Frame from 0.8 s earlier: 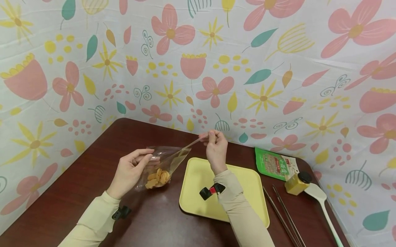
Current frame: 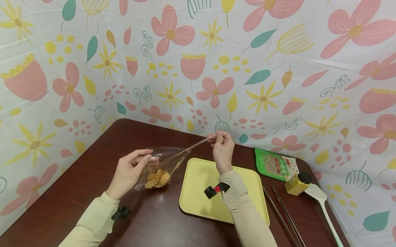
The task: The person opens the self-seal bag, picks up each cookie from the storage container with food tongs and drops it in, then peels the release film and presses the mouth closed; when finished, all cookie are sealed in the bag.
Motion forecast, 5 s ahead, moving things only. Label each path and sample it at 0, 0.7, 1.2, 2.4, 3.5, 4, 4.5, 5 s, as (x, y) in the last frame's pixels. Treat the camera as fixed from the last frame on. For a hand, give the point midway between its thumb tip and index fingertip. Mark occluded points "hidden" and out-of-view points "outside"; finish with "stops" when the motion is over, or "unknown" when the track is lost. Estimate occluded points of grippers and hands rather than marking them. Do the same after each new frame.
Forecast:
thin clear release film strip: (199, 143) (202, 144) (203, 145) (210, 152) hidden hidden hidden hidden
left hand: (159, 155) (157, 155) (157, 155) (154, 155) (146, 150) (148, 153) (154, 161) (151, 158)
right hand: (223, 133) (230, 132) (232, 134) (226, 137) (183, 159) (186, 156) (186, 153) (188, 152)

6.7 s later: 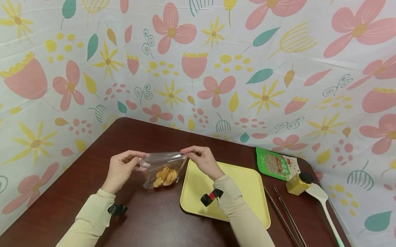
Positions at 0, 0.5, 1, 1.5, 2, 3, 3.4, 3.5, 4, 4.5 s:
left hand: (151, 156) (151, 156) (151, 156) (152, 156) (152, 159) (156, 157) (161, 162) (161, 163) (159, 164) (153, 159)

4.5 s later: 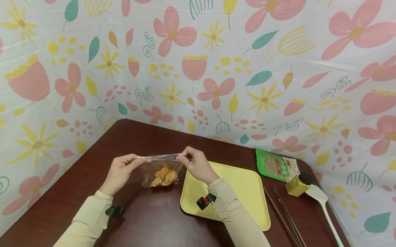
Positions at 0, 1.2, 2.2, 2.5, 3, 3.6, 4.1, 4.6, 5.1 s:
left hand: (153, 160) (153, 157) (158, 158) (157, 157) (154, 156) (154, 155) (156, 155) stops
right hand: (185, 159) (153, 201) (180, 161) (181, 159) (184, 161) (186, 154) stops

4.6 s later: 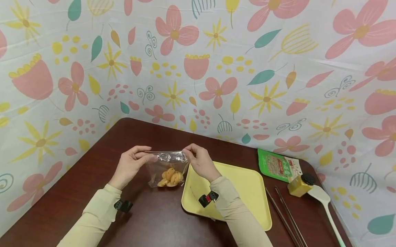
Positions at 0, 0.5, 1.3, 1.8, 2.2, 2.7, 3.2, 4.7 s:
clear self-seal bag of cookies: (168, 169) (168, 170) (169, 166) (163, 163) (167, 169) (165, 173) (161, 174) (159, 174)
left hand: (159, 152) (160, 152) (156, 153) (168, 168) (166, 174) (164, 177) (157, 176) unknown
right hand: (189, 152) (187, 153) (184, 154) (185, 144) (191, 146) (200, 152) (208, 189) unknown

